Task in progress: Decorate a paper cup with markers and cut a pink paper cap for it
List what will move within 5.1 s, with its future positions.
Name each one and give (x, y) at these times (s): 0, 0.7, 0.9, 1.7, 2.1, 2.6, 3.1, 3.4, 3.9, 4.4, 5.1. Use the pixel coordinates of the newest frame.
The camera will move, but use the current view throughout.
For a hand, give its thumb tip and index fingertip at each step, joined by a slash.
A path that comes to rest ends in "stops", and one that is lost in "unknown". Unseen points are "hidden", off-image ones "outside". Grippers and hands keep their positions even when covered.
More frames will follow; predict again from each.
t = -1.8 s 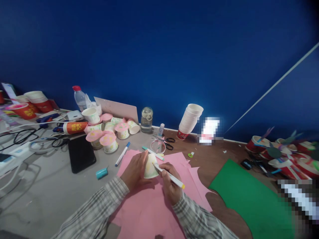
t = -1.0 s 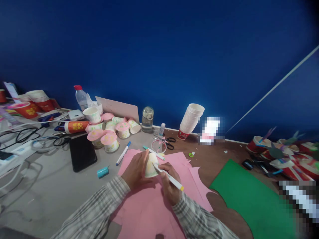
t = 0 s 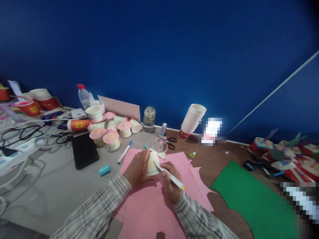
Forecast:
white marker with yellow end: (172, 177) (174, 177) (174, 177) (172, 177) (172, 177) (174, 177) (173, 178) (174, 176) (175, 175) (175, 173) (169, 169)
left hand: (156, 180)/(149, 149) (155, 180)/(149, 149) (156, 180)/(149, 149) (155, 181)/(149, 150) (156, 181)/(149, 149) (156, 181)/(149, 150) (156, 180)/(149, 148) (156, 180)/(149, 150) (156, 179)/(147, 149) (157, 175)/(148, 147) (155, 172)/(148, 147)
right hand: (164, 171)/(160, 167) (167, 172)/(162, 168) (167, 170)/(163, 168) (165, 170)/(160, 167) (165, 170)/(161, 167) (167, 170)/(163, 167) (166, 171)/(162, 168) (167, 170)/(162, 167) (171, 170)/(166, 163) (169, 166)/(168, 157) (164, 167)/(165, 156)

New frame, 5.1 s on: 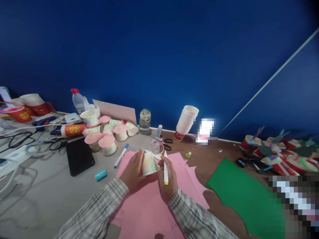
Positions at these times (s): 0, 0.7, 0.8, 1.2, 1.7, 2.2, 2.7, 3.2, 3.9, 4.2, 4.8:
white paper cup with marker drawings: (150, 164) (144, 162) (144, 161) (144, 164) (144, 164) (139, 154) (141, 154) (142, 155) (141, 154) stops
white marker with yellow end: (166, 170) (166, 166) (167, 164) (166, 148) (163, 144) (162, 146) (166, 149) (157, 155) (157, 154) (157, 154) (161, 152)
left hand: (153, 174)/(145, 149) (151, 169)/(140, 145) (151, 170)/(141, 146) (151, 171)/(142, 146) (152, 171)/(142, 146) (142, 160)/(130, 141) (144, 161)/(134, 142) (144, 161)/(136, 144) (140, 162)/(137, 144) (139, 158)/(137, 144) (146, 173)/(147, 171)
right hand: (161, 168)/(162, 157) (160, 167)/(165, 154) (161, 167)/(165, 153) (168, 151)/(163, 140) (162, 147)/(159, 143) (163, 154)/(156, 152) (162, 155)/(159, 148) (153, 163)/(150, 155) (153, 162)/(150, 156) (154, 162)/(150, 156) (157, 159)/(155, 153)

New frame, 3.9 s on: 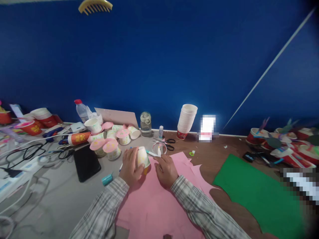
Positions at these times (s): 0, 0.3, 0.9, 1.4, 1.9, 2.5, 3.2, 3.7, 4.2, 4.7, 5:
white marker with yellow end: (159, 156) (160, 156) (164, 154) (168, 161) (161, 174) (162, 175) (168, 183) (154, 167) (151, 164) stops
yellow marker cap: (146, 171) (146, 171) (146, 167) (146, 164) (146, 164) (150, 170) (147, 169) (153, 152) (150, 154) stops
white marker with green end: (154, 155) (154, 155) (154, 155) (154, 155) (154, 155) (154, 155) (154, 155) (154, 155) (156, 156) (162, 151) (161, 151)
green marker cap: (149, 152) (149, 152) (149, 152) (149, 152) (149, 152) (149, 152) (149, 152) (149, 152) (147, 151) (153, 145) (150, 146)
left hand: (143, 165)/(139, 148) (143, 162)/(138, 147) (150, 175)/(151, 173) (143, 159)/(146, 163) (144, 159)/(146, 163) (148, 164)/(151, 169) (140, 162)/(144, 157) (147, 162)/(137, 146) (145, 162)/(137, 147) (145, 161)/(138, 148) (130, 157)/(131, 147)
right hand: (157, 165)/(153, 159) (157, 164)/(153, 158) (160, 161)/(157, 155) (162, 161)/(165, 152) (166, 171)/(156, 168) (160, 172)/(152, 173) (156, 176)/(151, 175) (156, 164)/(151, 156) (159, 162)/(157, 157) (167, 154)/(163, 151) (172, 153)/(166, 152)

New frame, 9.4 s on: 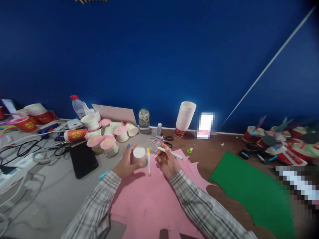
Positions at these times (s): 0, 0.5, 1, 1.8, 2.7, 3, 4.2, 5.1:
white paper cup with marker drawings: (140, 157) (144, 162) stops
white marker with green end: (170, 153) (171, 160) (164, 173) stops
left hand: (141, 163)/(136, 145) (142, 157)/(146, 152) (142, 158)/(144, 150) stops
right hand: (167, 148)/(163, 145) (163, 155)/(159, 154) (157, 166)/(150, 163) (153, 169)/(150, 166) (155, 166)/(152, 165) stops

